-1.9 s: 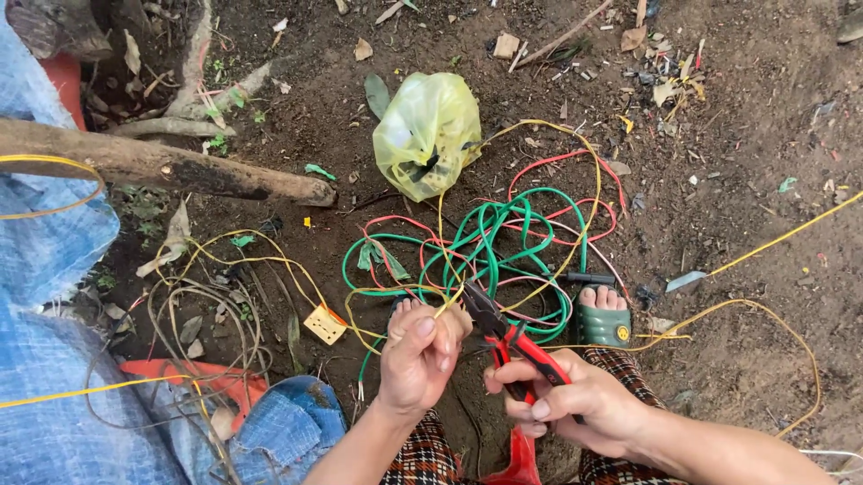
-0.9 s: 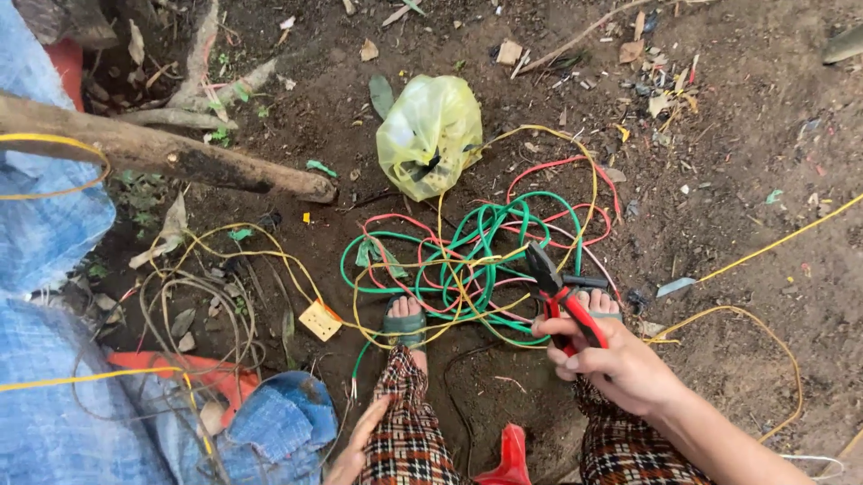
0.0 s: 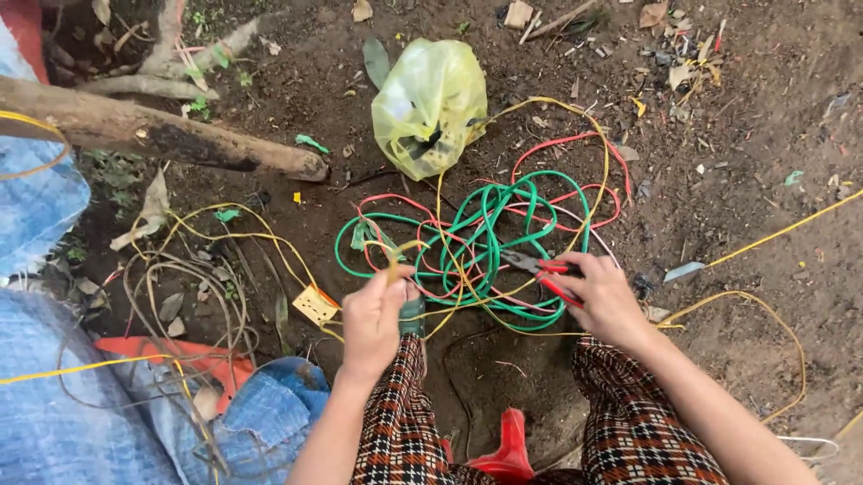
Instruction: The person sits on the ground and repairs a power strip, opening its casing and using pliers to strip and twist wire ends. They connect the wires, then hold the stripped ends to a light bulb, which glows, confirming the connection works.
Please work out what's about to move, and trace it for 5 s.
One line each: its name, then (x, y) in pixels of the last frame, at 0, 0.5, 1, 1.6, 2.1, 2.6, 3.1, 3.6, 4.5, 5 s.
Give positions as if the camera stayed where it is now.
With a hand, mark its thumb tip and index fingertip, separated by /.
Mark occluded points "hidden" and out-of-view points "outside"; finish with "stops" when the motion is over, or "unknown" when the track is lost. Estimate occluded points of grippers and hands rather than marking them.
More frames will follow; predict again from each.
red-handled pliers: (543, 271) (523, 262) (538, 254) stops
thin yellow wire: (394, 267) (439, 287) (479, 328) (482, 307) (490, 325) (492, 325) (490, 333) (433, 297) (402, 292) (403, 294)
yellow plastic bag of parts: (429, 108) (429, 108) (429, 108) (429, 108) (429, 108) (429, 108) (429, 108) (429, 108) (424, 101) (453, 106)
left hand: (402, 286)/(420, 275) (435, 301)/(460, 307) (464, 329)/(484, 357) (471, 308)/(475, 326) (479, 324)/(483, 349) (489, 326)/(472, 331) (486, 332)/(482, 331) (422, 308)/(427, 307) (390, 301)/(399, 302) (391, 304)/(399, 307)
right hand: (560, 306)/(546, 282) (522, 283)/(526, 264) (481, 343)/(472, 319) (513, 312)/(509, 279) (492, 332)/(503, 312) (501, 322)/(510, 346) (499, 334)/(515, 338) (510, 249)/(515, 251) (413, 92)/(417, 89) (497, 133)/(511, 140)

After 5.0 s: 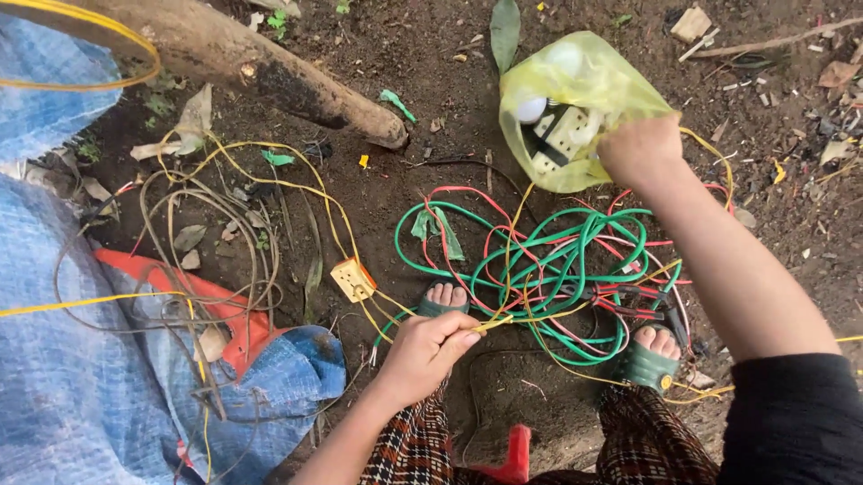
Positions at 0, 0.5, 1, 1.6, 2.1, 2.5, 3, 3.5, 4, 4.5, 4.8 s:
thin yellow wire: (487, 325) (488, 323) (465, 319) (446, 315) (451, 314) (449, 316) (468, 300) (572, 387) (584, 437) (582, 414) (580, 401)
orange lighter: hidden hidden hidden hidden (515, 109) (539, 103) (586, 91) (672, 426) (653, 456) (659, 397) (652, 398)
left hand: (474, 334)/(478, 335) (475, 333)/(478, 335) (451, 326)/(453, 331) (435, 323)/(438, 332) (438, 323)/(445, 326) (439, 325)/(446, 327) (458, 312)/(472, 315) (555, 396)/(568, 398) (565, 448)/(575, 431) (571, 429)/(579, 421) (565, 415)/(568, 409)
right hand: (616, 156)/(628, 168) (570, 89)/(564, 101) (518, 95)/(537, 101) (524, 101)/(544, 117) (526, 105)/(530, 115) (518, 119)/(526, 126) (594, 101)/(594, 82) (666, 467)/(642, 375) (613, 455)/(598, 426) (615, 400)/(596, 399) (602, 401)/(595, 375)

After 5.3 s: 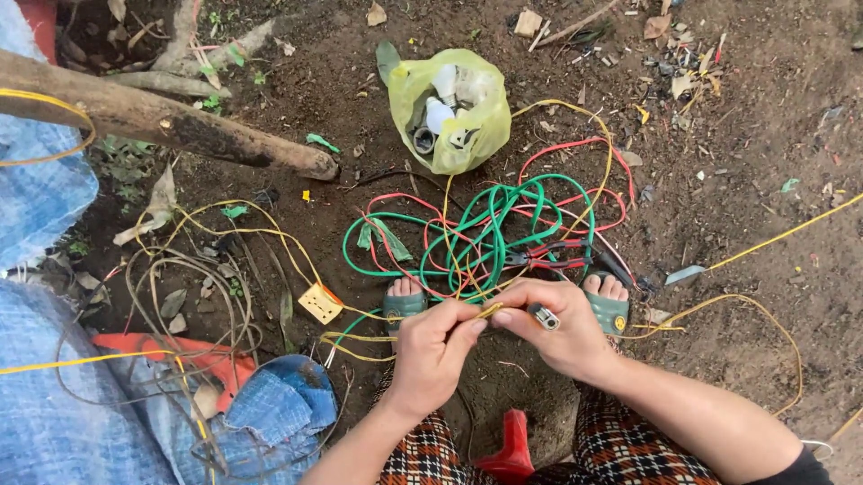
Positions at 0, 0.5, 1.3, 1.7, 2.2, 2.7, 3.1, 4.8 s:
thin yellow wire: (488, 311) (488, 310) (499, 307) (501, 308) (503, 314) (489, 296) stops
orange lighter: (542, 315) (539, 321) (543, 301) (543, 291) (537, 279) (540, 275) (532, 276) (543, 265)
left hand: (483, 321)/(483, 325) (485, 319)/(488, 322) (496, 315)/(494, 327) (493, 317)/(491, 322) (495, 319)/(499, 320) (479, 311)/(482, 310) (475, 304)/(477, 307) unknown
right hand: (494, 315)/(485, 311) (492, 314)/(499, 315) (507, 306)/(518, 303) (508, 296)/(513, 298) (513, 298)/(517, 307) (504, 291)/(516, 296) (506, 289)/(495, 282) (510, 275)/(521, 282)

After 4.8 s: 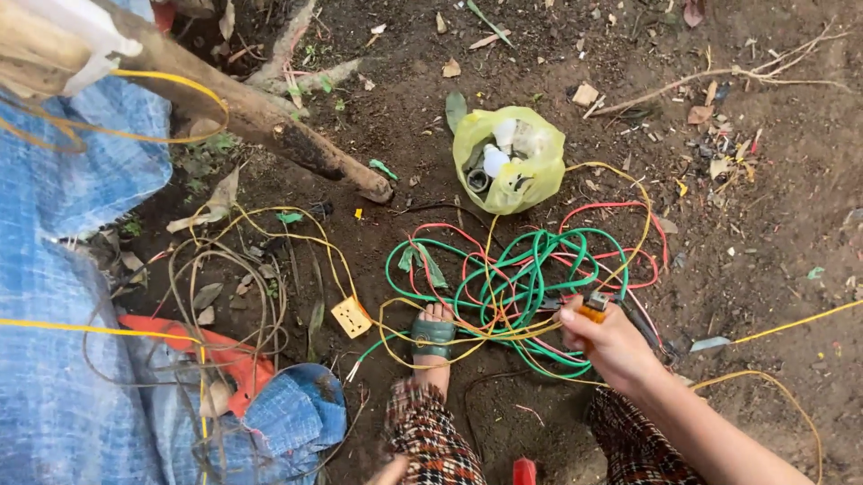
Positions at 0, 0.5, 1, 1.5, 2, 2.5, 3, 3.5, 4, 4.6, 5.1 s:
thin yellow wire: (539, 327) (532, 331) (538, 321) (529, 322) (512, 323) (547, 325) (521, 303) (535, 314) stops
orange lighter: (592, 309) (579, 329) (591, 324) (568, 361) (558, 376) (597, 298) (572, 313) (575, 317) (569, 325) stops
right hand: (558, 313)/(567, 322) (541, 329)/(540, 339) (552, 321)/(553, 330) (537, 335)/(542, 338) (527, 350)/(534, 356) (564, 298)/(583, 318) (568, 309)/(552, 302) (579, 291)/(550, 307) (570, 304)/(535, 312) (563, 299)/(536, 309) (567, 303)/(532, 301)

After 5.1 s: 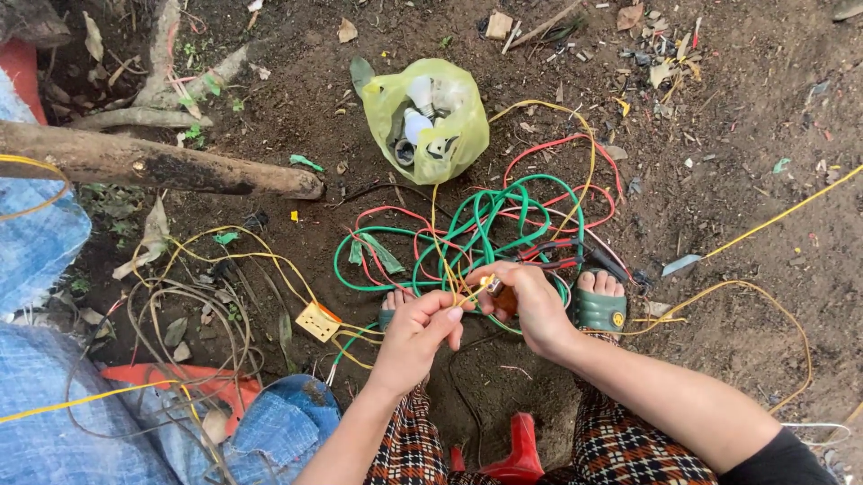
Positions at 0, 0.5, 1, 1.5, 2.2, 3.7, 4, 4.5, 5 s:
red-handled pliers: (546, 252) (546, 252) (546, 252) (546, 252) (546, 252) (546, 252) (524, 258) (556, 260) (643, 266)
thin yellow wire: (468, 298) (468, 301) (466, 303) (466, 304) (467, 303) (442, 298) (439, 300) (448, 301) (447, 299)
orange lighter: (502, 294) (502, 294) (501, 296) (500, 297) (501, 297) (459, 286) (479, 288) stops
left hand: (459, 307)/(474, 302) (459, 308)/(474, 307) (458, 310)/(470, 317) (458, 312)/(467, 322) (459, 311)/(461, 326) (441, 306)/(451, 300) (435, 306)/(443, 297) (444, 308)/(449, 302) (443, 304)/(450, 307)
right hand: (498, 272)/(466, 277) (502, 272)/(471, 279) (498, 275)/(468, 282) (496, 276)/(468, 286) (498, 276)/(468, 288) (456, 292)/(449, 275) (535, 265)/(542, 257) (577, 280)/(569, 274) (637, 354)/(616, 325)

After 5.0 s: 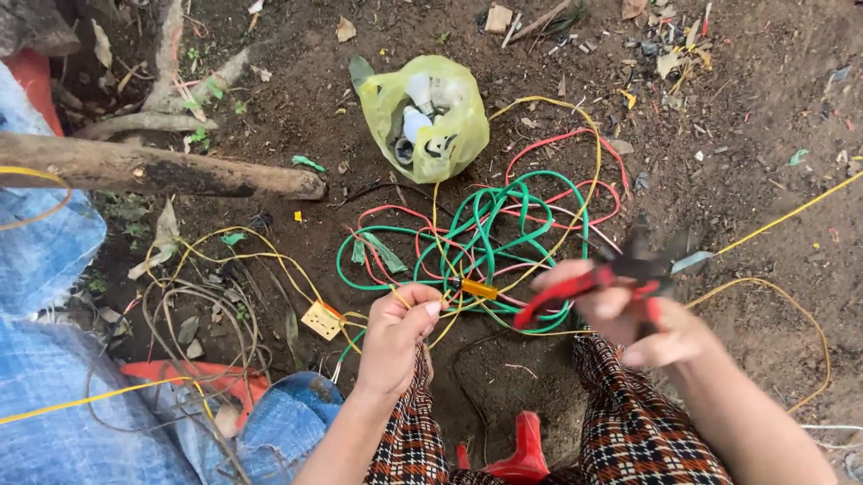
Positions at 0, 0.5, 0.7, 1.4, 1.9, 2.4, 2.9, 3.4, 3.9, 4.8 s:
red-handled pliers: (618, 276) (507, 310) (502, 311) (504, 327) (504, 333) (498, 335) (495, 324) (497, 331) (500, 332) (523, 303)
thin yellow wire: (442, 300) (455, 309) (453, 309) (435, 331) (433, 336) (429, 339) (434, 328) (430, 338) (432, 337) (430, 322)
left hand: (438, 306)/(445, 308) (449, 317)/(456, 318) (450, 320)/(457, 322) (450, 340)/(456, 344) (465, 358)/(460, 338) (467, 356)/(432, 357) (464, 345)/(429, 357) (467, 357)/(433, 355) (465, 350)/(453, 347) (421, 314)/(424, 326)
right hand: (628, 360)/(606, 330) (531, 354)/(490, 326) (524, 357)/(491, 324) (503, 352)/(497, 335) (502, 355)/(489, 337) (501, 356)/(482, 340) (499, 343)/(486, 329) (497, 347)/(484, 336) (500, 349)/(488, 339) (519, 324)/(503, 313)

